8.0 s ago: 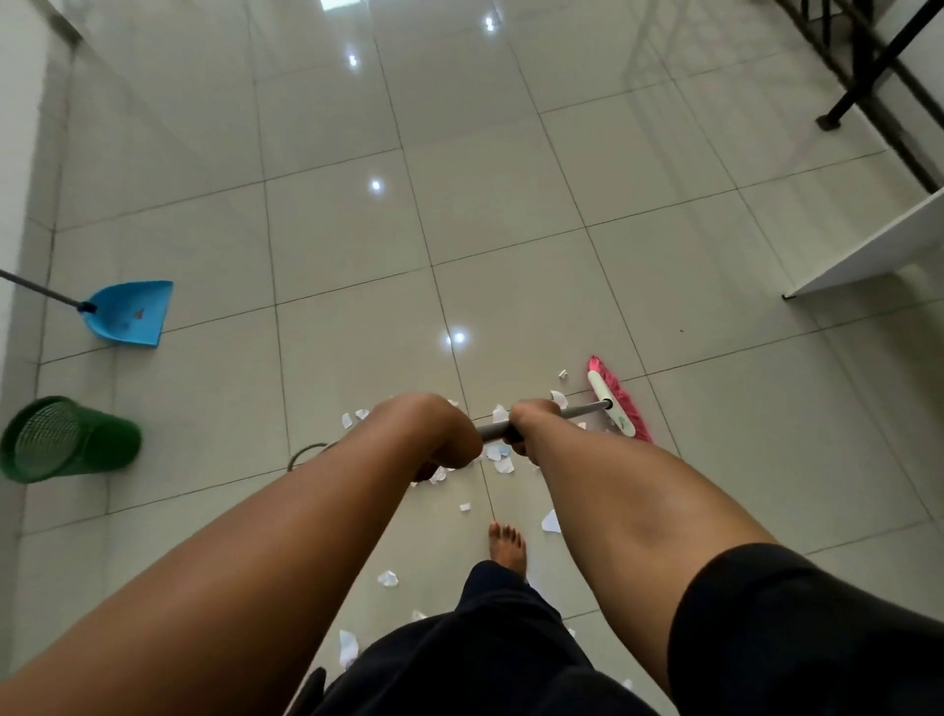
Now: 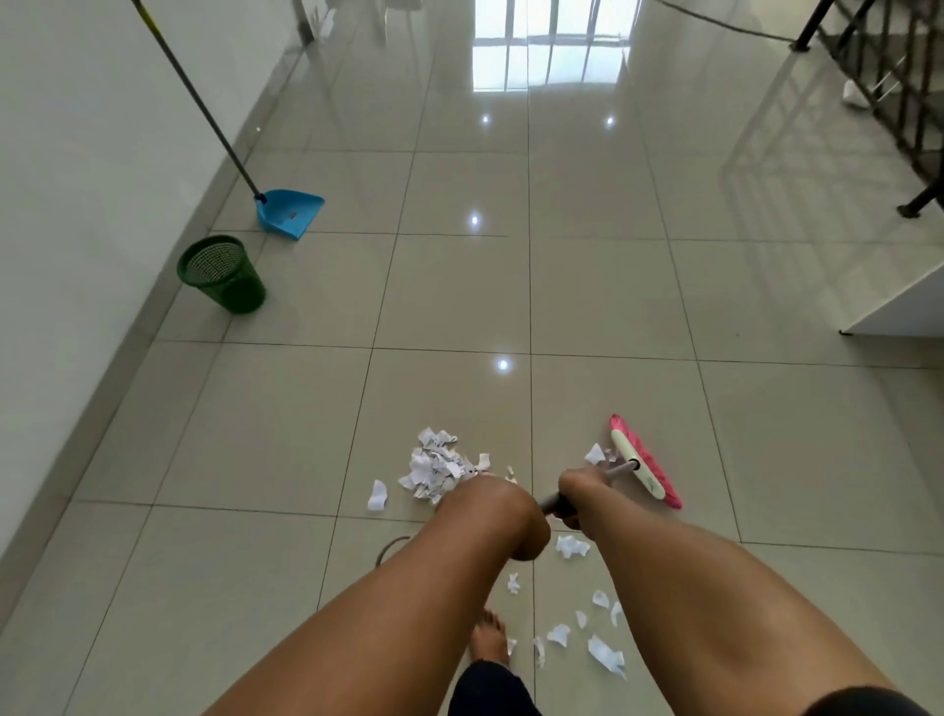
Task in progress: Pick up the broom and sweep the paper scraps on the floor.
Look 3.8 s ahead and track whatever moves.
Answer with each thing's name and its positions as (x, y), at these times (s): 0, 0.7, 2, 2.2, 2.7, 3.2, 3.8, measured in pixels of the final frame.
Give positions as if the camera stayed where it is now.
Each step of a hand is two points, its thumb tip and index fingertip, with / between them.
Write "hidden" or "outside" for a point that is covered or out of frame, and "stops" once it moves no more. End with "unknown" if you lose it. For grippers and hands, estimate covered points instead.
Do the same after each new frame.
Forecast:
broom with pink bristles and gray handle: hidden (421, 656) outside outside outside outside outside
pile of white paper scraps: (438, 466) (378, 569) (443, 621) (443, 621) (398, 603) (450, 527) (450, 527)

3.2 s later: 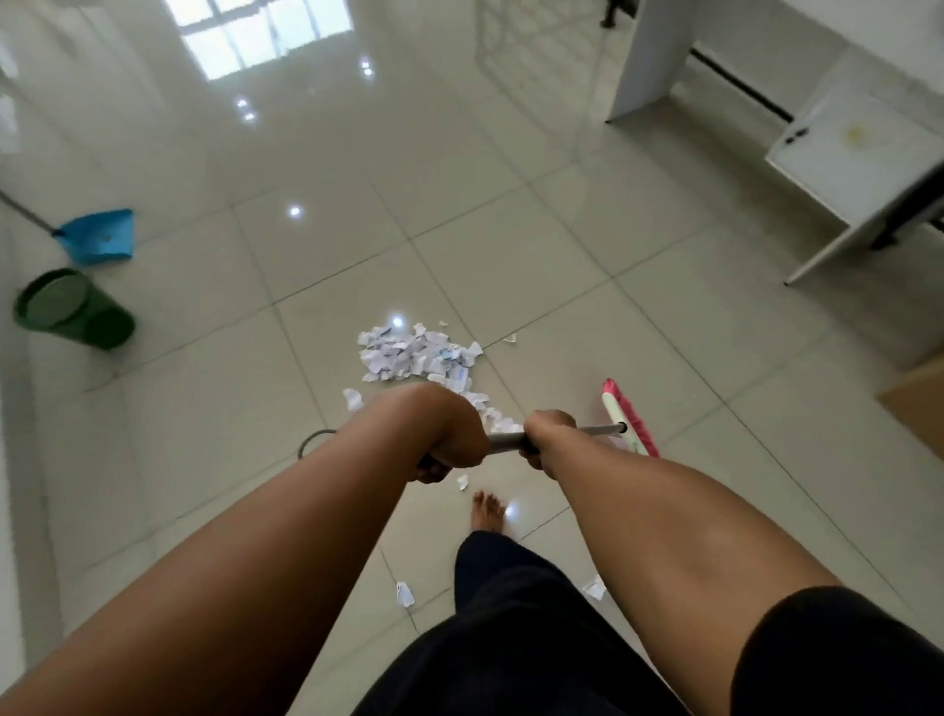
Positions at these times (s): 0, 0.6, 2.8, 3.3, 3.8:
broom with pink bristles and gray handle: (599, 430) (669, 414) outside (917, 708) (751, 512)
left hand: (468, 448)/(461, 449) (565, 337)/(551, 338) unknown
right hand: (535, 428)/(529, 436) (614, 408)/(598, 410) (851, 684)/(853, 683) (841, 619)/(839, 626) (684, 453)/(686, 450)

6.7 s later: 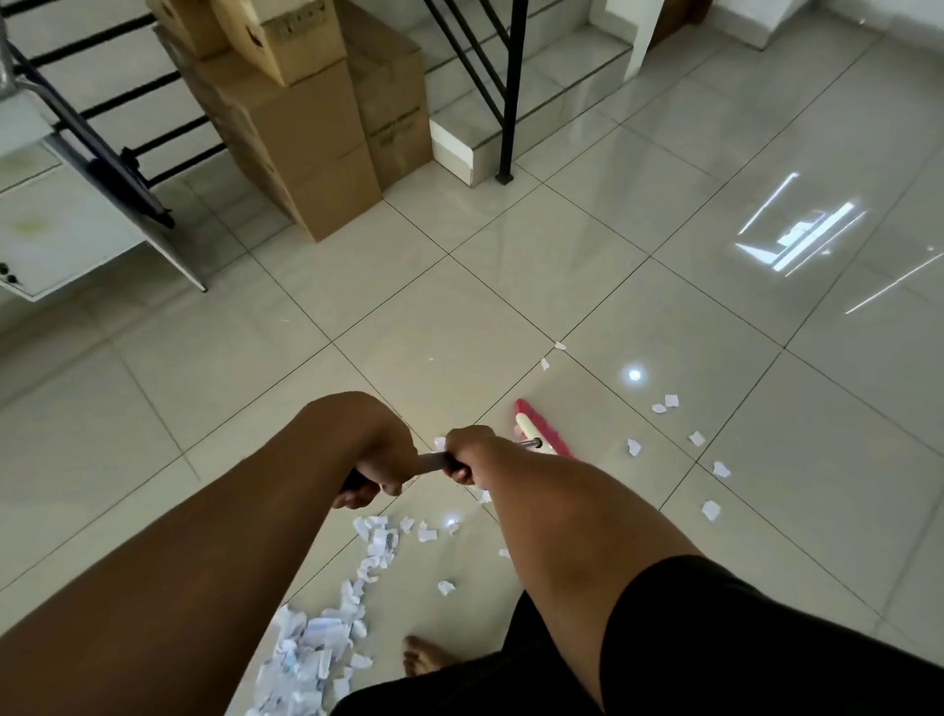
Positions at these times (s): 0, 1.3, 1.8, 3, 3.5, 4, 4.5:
broom with pink bristles and gray handle: (525, 444) (897, 441) (776, 342) (508, 446) (558, 319) (460, 280) (274, 418)
left hand: (390, 470)/(390, 471) (805, 379)/(789, 385) (688, 320)/(673, 333) (345, 463)/(358, 468) (465, 323)/(473, 333) (341, 294)/(346, 317) (108, 503)/(136, 497)
right hand: (458, 455)/(451, 460) (794, 430)/(785, 434) (697, 355)/(693, 354) (457, 443)/(445, 450) (520, 347)/(515, 353) (409, 320)/(401, 318) (239, 452)/(230, 472)

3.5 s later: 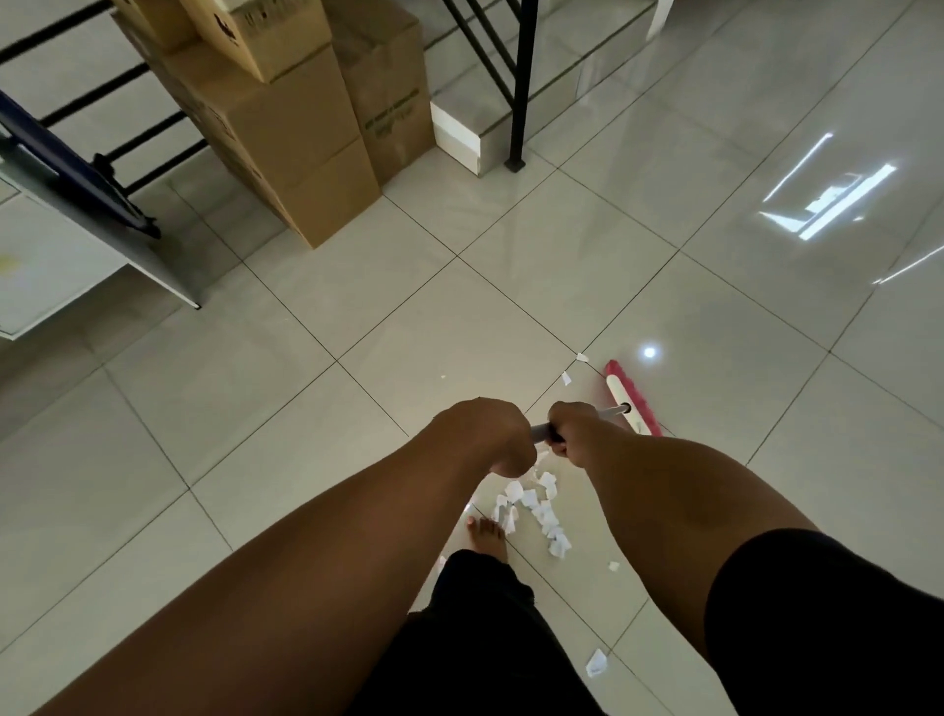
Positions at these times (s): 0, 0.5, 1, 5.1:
broom with pink bristles and gray handle: (611, 412) (489, 362) (275, 560) outside
left hand: (503, 443)/(510, 444) (347, 410)/(355, 425) outside/(115, 684) outside
right hand: (559, 425)/(554, 435) (428, 400)/(419, 402) (239, 582)/(230, 612) outside

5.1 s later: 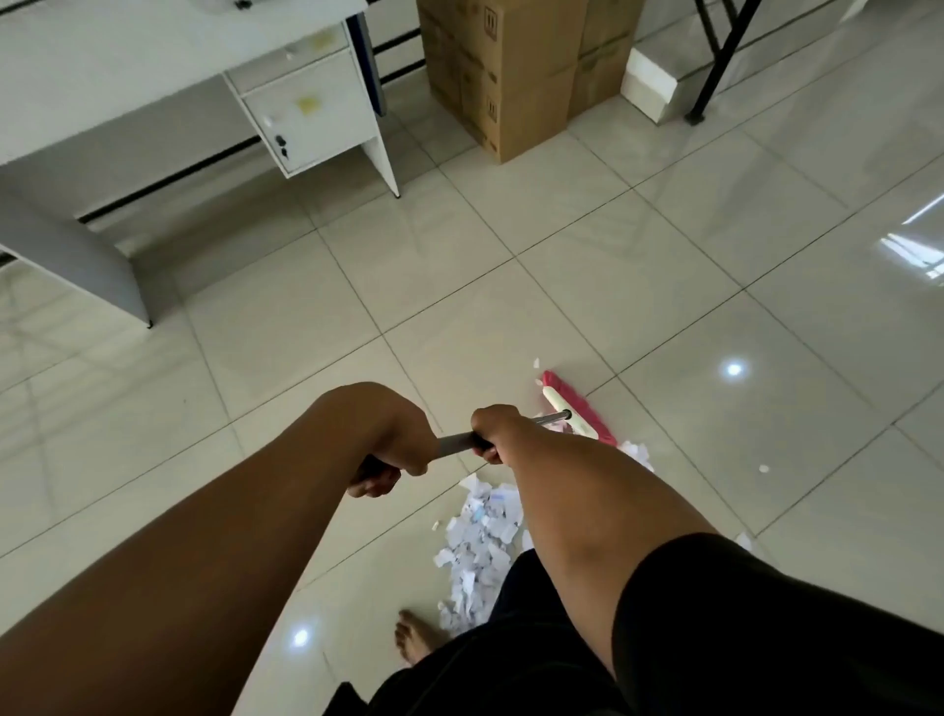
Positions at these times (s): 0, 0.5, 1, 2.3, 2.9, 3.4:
broom with pink bristles and gray handle: (549, 419) (516, 527) (836, 623) (553, 513) (535, 475) (623, 442)
left hand: (416, 452)/(419, 444) (338, 541)/(347, 529) (698, 558)/(681, 554) (423, 439)/(425, 440) (387, 418)/(414, 422) (496, 435)/(511, 427)
right hand: (479, 432)/(476, 438) (449, 486)/(446, 496) (734, 556)/(726, 562) (508, 472)/(497, 475) (495, 447)/(484, 450) (563, 450)/(555, 460)

